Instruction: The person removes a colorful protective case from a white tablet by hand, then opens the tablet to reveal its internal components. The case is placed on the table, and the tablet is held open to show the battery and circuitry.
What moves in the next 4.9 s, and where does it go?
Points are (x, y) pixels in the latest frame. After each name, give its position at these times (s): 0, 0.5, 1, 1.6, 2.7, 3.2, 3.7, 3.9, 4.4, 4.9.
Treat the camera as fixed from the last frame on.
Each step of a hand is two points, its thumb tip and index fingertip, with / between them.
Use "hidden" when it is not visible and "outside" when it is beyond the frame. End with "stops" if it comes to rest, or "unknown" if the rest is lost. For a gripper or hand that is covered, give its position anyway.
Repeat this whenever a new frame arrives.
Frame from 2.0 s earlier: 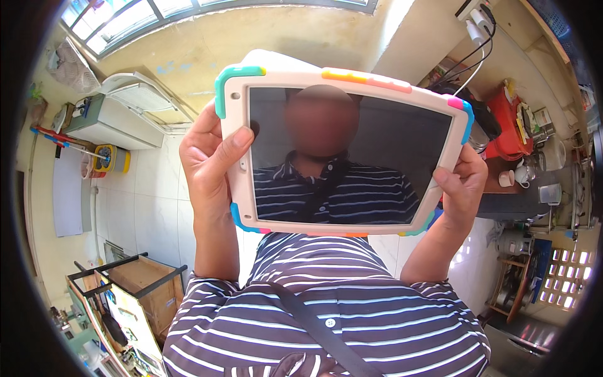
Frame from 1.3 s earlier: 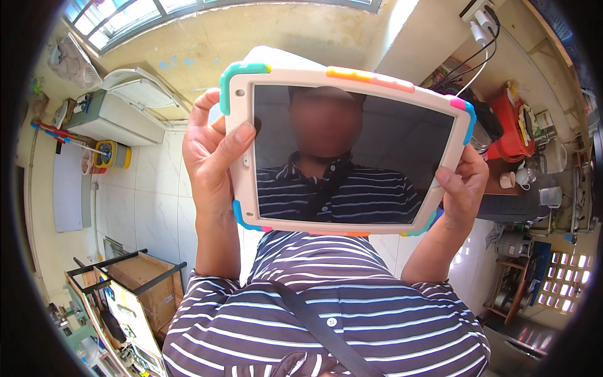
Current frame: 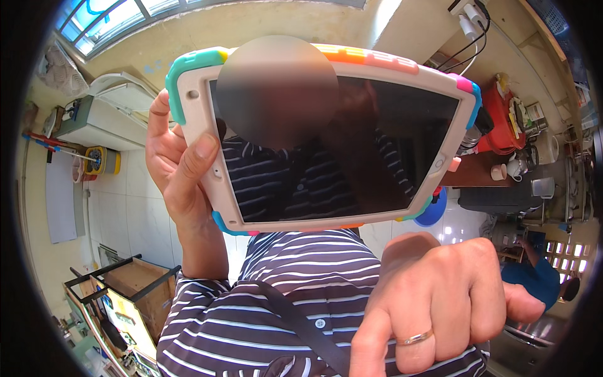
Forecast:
white tablet in colorful protective case: (325, 143) (327, 143) (320, 141) (324, 143) (320, 159) (335, 187) (346, 255) (331, 262) (295, 296) (220, 350)
white charging cable: (470, 62) (470, 62) (470, 62) (470, 62) (455, 87) (463, 106) (435, 126) (449, 122) (410, 132) (423, 260)
left hand: (207, 130)/(179, 87) (214, 132)/(183, 88) (225, 131)/(194, 97) (230, 120)/(206, 93) (235, 143)/(213, 119) (266, 190)/(251, 168) (295, 276)/(280, 262) (284, 287)/(270, 275) (250, 328)/(236, 314) (210, 370)/(207, 360)
right hand: (551, 297)/(469, 320) (540, 322)/(462, 331) (509, 168)/(490, 189) (441, 164)/(401, 156) (430, 151)/(411, 146) (444, 164)/(423, 161) (463, 154)/(454, 158) (430, 164)/(421, 170) (382, 176)/(372, 183) (243, 293)/(239, 278)

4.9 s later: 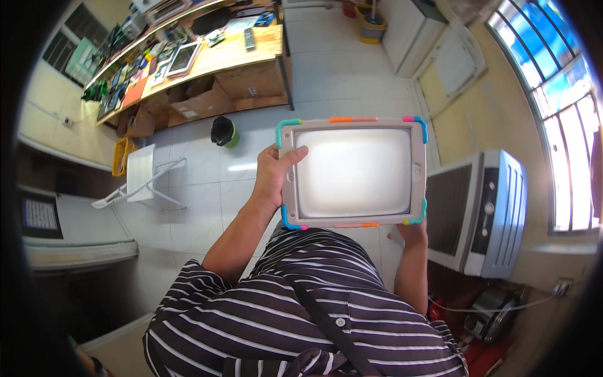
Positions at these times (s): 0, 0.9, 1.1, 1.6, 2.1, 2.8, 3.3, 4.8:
white tablet in colorful protective case: (352, 172) (163, 103) (144, 89) (145, 71) (147, 78) (154, 124) (132, 130) (145, 131)
left hand: (305, 150)/(304, 146) (138, 128)/(131, 121) (116, 109)/(113, 104) (122, 85)/(129, 83) (133, 71)/(141, 75) (143, 107)/(152, 111) (124, 119)/(132, 119) (145, 111)/(151, 115)
right hand: (401, 197)/(393, 190) (191, 82)/(189, 83) (171, 72)/(170, 68) (161, 56)/(166, 58) (170, 63)/(168, 75) (163, 130)/(173, 133) (136, 130)/(141, 126) (144, 136)/(149, 135)

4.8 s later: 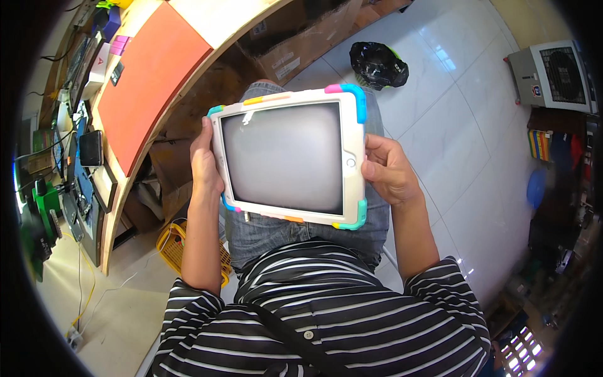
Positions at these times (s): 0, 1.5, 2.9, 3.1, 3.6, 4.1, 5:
white tablet in colorful protective case: (285, 157) (275, 155) (296, 142) (300, 131) (313, 123) (329, 111) (383, 158)
left hand: (203, 118)/(226, 117) (230, 154)/(210, 133) (246, 161)/(252, 150) (253, 172)/(257, 143) (263, 187)/(258, 136) (256, 197)/(249, 144) (359, 253)/(366, 200)
right hand: (362, 163)/(345, 148) (342, 146)/(330, 138) (345, 140)/(333, 148) (353, 133)/(338, 139) (367, 127)/(352, 126) (407, 119)/(385, 106) (382, 129)/(348, 122)

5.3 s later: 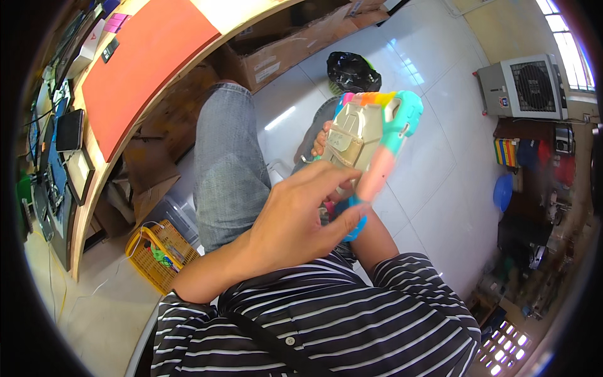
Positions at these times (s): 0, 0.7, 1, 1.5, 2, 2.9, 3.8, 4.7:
white tablet in colorful protective case: (363, 156) (331, 152) (316, 148) (313, 153) (312, 159) (316, 162) (289, 124) (268, 150)
left hand: (356, 215)/(359, 175) (320, 197)/(320, 162) (294, 193)/(300, 157) (295, 194)/(296, 171) (297, 191)/(295, 178) (301, 188)/(306, 174) (185, 142)/(210, 130) (148, 146)/(185, 135)
right hand: (358, 130)/(329, 129) (330, 115)/(305, 127) (343, 110)/(318, 115) (344, 110)/(318, 118) (344, 111)/(316, 121) (338, 111)/(313, 121) (391, 110)/(360, 101) (390, 108)/(354, 93)

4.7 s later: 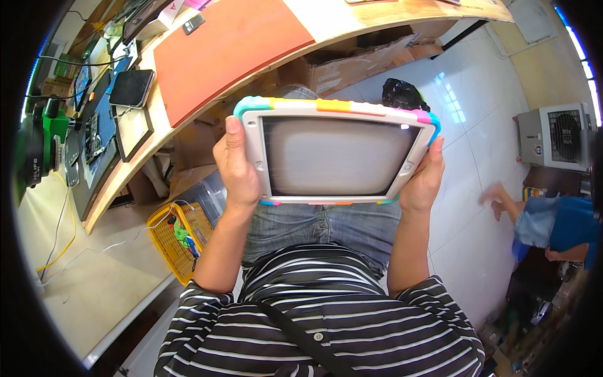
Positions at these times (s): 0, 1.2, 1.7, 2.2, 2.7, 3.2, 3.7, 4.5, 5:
white tablet in colorful protective case: (337, 155) (326, 132) (291, 128) (264, 137) (269, 161) (281, 157) (274, 161) (234, 149) (229, 152)
left hand: (222, 123)/(259, 123) (298, 142)/(245, 60) (216, 88)/(224, 78) (165, 122)/(197, 122) (144, 173)/(193, 138) (157, 158)/(202, 126) (152, 162)/(204, 129) (115, 169)/(163, 130) (123, 169)/(163, 143)
right hand: (444, 139)/(414, 121) (401, 133)/(399, 91) (342, 110)/(353, 101) (321, 123)/(348, 94) (339, 158)/(319, 139) (336, 155)/(326, 138) (332, 160)/(324, 146) (337, 129)/(320, 105) (325, 116)/(314, 101)

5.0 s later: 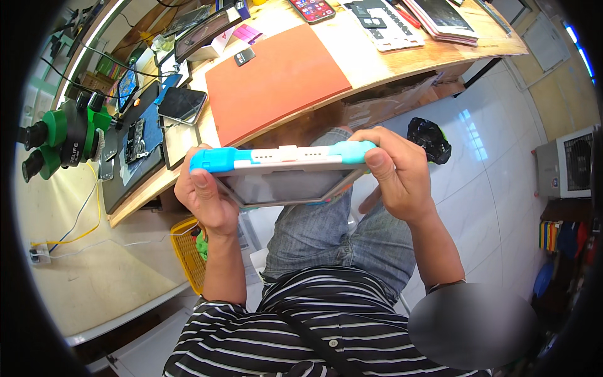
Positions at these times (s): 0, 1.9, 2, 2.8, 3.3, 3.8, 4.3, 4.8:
white tablet in colorful protective case: (285, 175) (328, 229) (329, 229) (325, 225) (305, 220) (309, 218) (335, 220) (354, 219)
left hand: (188, 174)/(221, 159) (288, 156)/(311, 163) (288, 156)/(311, 162) (337, 223)/(335, 186) (307, 210)/(301, 186) (319, 199)/(308, 176) (339, 267)/(323, 250) (379, 261)/(361, 244)
right hand: (363, 155)/(353, 142) (364, 214)/(356, 143) (365, 214)/(357, 144) (345, 209)/(354, 145) (324, 198)/(329, 147) (328, 198)/(339, 140) (353, 217)/(380, 150) (363, 231)/(372, 237)

